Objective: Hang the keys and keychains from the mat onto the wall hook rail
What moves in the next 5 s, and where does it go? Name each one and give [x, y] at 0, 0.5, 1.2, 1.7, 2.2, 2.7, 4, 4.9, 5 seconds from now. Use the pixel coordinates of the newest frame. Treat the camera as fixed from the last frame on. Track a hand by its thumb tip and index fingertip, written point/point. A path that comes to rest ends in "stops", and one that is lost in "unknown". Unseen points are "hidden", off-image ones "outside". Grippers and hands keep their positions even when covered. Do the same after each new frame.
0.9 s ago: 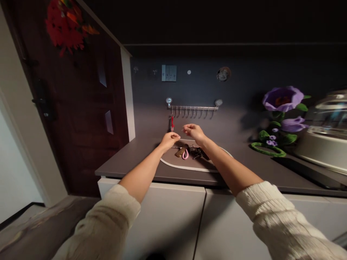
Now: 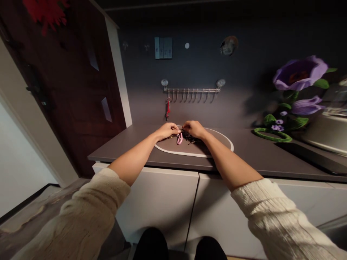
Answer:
keys with brown patterned strap keychain: [179, 133] [178, 127] [176, 123] [176, 123] [176, 125] [176, 126] [173, 109] [169, 107] [169, 108]
left hand: [182, 132]/[179, 131] [179, 123]/[175, 124] [173, 116]/[171, 120] [170, 118]/[169, 122] [175, 118]/[176, 119] [178, 121]/[177, 122] [161, 114]/[164, 116] stops
right hand: [185, 129]/[182, 128] [184, 129]/[181, 128] [181, 128]/[180, 129] [181, 120]/[180, 121] [180, 118]/[180, 120] [179, 119]/[179, 120] [178, 101]/[180, 103] [176, 99]/[175, 98] [176, 100]/[175, 99]

